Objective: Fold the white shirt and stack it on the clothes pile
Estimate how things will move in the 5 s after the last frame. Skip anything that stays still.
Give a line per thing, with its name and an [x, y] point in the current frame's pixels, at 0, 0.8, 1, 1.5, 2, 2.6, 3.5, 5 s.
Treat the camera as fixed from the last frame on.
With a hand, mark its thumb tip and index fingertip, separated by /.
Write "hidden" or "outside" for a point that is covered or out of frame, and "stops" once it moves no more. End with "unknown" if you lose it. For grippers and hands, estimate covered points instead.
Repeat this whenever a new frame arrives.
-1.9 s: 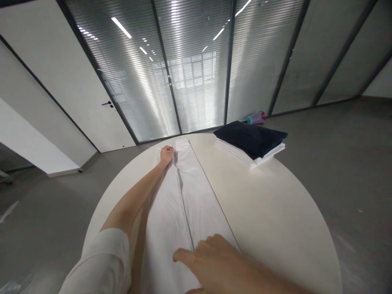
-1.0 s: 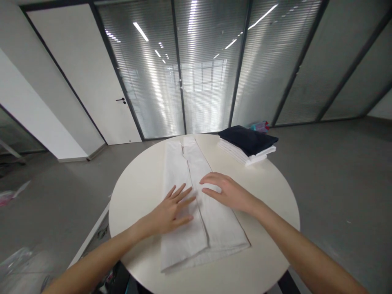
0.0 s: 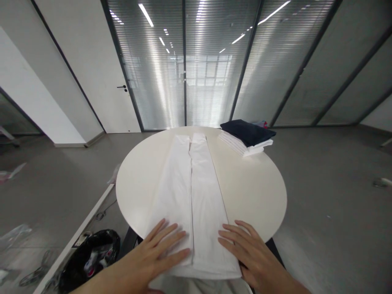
white shirt: [191, 196] [191, 188] [188, 175] [190, 172] [190, 172] [191, 170] [190, 170] [190, 175]
left hand: [161, 285]/[188, 249] [155, 208]/[166, 209] [160, 189]/[157, 203] [163, 186]/[153, 199] [164, 184]/[164, 167] [184, 191]/[187, 176] [187, 198]/[191, 181] [200, 133]/[194, 130]
right hand: [240, 254]/[218, 242] [223, 201]/[214, 202] [219, 192]/[216, 184] [223, 195]/[219, 183] [227, 198]/[220, 188] [184, 202]/[185, 181] [193, 204]/[194, 183] [196, 164]/[193, 161]

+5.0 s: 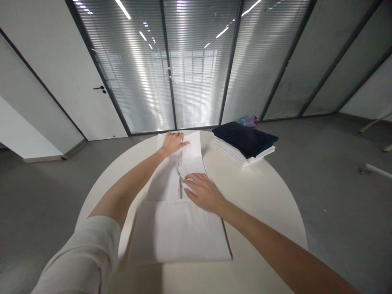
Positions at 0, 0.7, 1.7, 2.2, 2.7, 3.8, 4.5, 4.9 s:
white shirt: [179, 200] [180, 210] [182, 208] [185, 207] [181, 205] [184, 235] [184, 257] [184, 270]
left hand: [188, 143]/[181, 138] [178, 170]/[180, 166] [161, 167]/[161, 160] [164, 170]/[161, 164] [153, 172]/[152, 152] [145, 219]/[152, 200] [140, 242]/[155, 230] [118, 280]/[129, 234]
right hand: [185, 190]/[181, 183] [180, 196]/[180, 192] [192, 170]/[192, 165] [189, 166]/[192, 162] [194, 161]/[195, 147] [216, 206]/[202, 199] [220, 229]/[200, 226] [243, 265]/[219, 237]

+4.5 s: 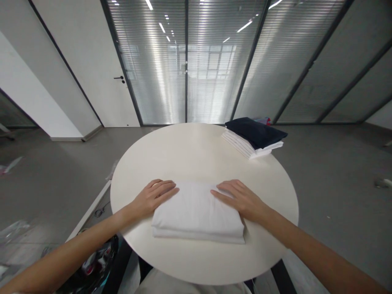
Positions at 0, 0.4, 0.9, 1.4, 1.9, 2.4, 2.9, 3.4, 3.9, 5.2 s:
white shirt: [197, 211] [197, 220] [196, 171] [199, 162] [198, 161] [197, 164] [194, 166] [195, 168] [200, 167] [247, 133]
left hand: [164, 198]/[177, 190] [151, 216]/[155, 192] [170, 180]/[173, 164] [184, 169]/[188, 158] [184, 168]/[191, 164] [186, 170]/[194, 166] [189, 149]/[190, 146] [184, 155]/[182, 150] [183, 179]/[194, 167] [185, 171]/[192, 168]
right hand: [227, 197]/[211, 192] [242, 226]/[225, 202] [224, 175]/[214, 165] [215, 170]/[213, 159] [212, 170]/[208, 169] [211, 173]/[208, 174] [201, 154]/[200, 153] [209, 159]/[216, 153] [212, 158]/[217, 156] unknown

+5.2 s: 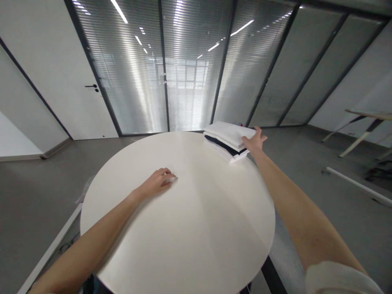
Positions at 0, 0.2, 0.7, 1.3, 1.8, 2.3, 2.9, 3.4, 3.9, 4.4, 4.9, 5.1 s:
white shirt: [225, 140] [231, 134] stops
left hand: [171, 182]/[177, 178] [172, 182]/[176, 177] [175, 190]/[178, 178] [180, 200]/[186, 181] [180, 199]/[186, 180] unknown

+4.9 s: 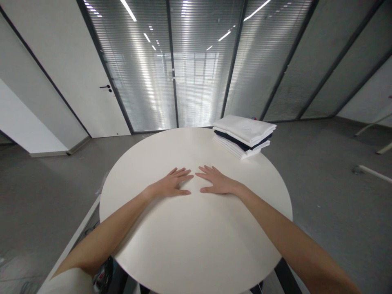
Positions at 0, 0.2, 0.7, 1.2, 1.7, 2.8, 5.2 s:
white shirt: [244, 129] [244, 129] [244, 129] [244, 129] [244, 129] [244, 129] [173, 137]
pile of folded navy and white clothes: [242, 145] [242, 145] [242, 145] [242, 145] [242, 145] [242, 145] [178, 155]

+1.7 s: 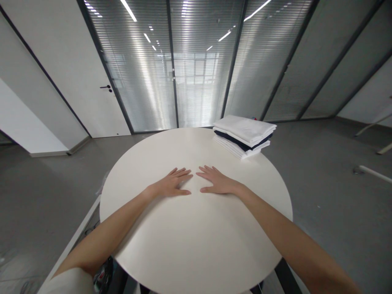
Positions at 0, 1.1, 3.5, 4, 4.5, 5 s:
white shirt: [244, 129] [244, 129] [173, 137] [132, 143] [129, 143] [181, 133]
pile of folded navy and white clothes: [242, 145] [242, 145] [178, 155] [138, 161] [139, 155] [139, 155]
left hand: [190, 195]/[194, 175] [190, 195]/[194, 175] [161, 146]/[165, 146] [118, 152]/[125, 152] [108, 148]/[125, 149] [128, 147]/[130, 143]

